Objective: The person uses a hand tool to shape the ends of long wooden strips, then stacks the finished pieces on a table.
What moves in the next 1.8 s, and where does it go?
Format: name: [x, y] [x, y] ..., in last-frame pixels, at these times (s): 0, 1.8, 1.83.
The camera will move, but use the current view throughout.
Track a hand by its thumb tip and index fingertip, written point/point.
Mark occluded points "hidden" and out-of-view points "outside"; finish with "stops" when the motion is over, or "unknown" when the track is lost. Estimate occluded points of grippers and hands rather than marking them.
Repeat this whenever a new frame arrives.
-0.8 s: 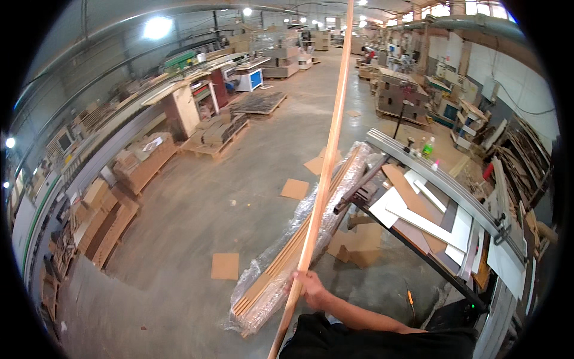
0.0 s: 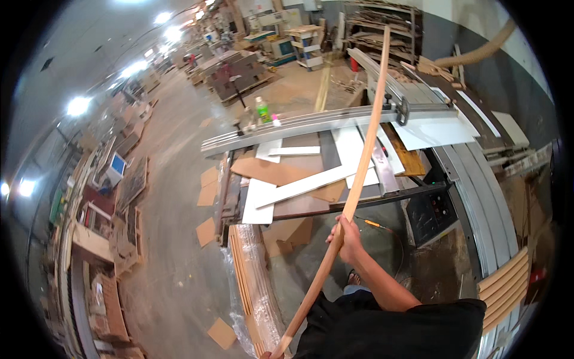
long light-brown wooden strip: [348, 213] [366, 170] [368, 168]
left hand: [286, 354]/[274, 348] [318, 172]/[310, 160] [328, 172]/[321, 160]
right hand: [343, 216]/[338, 220] [431, 171]/[429, 173] [433, 170]/[431, 172]

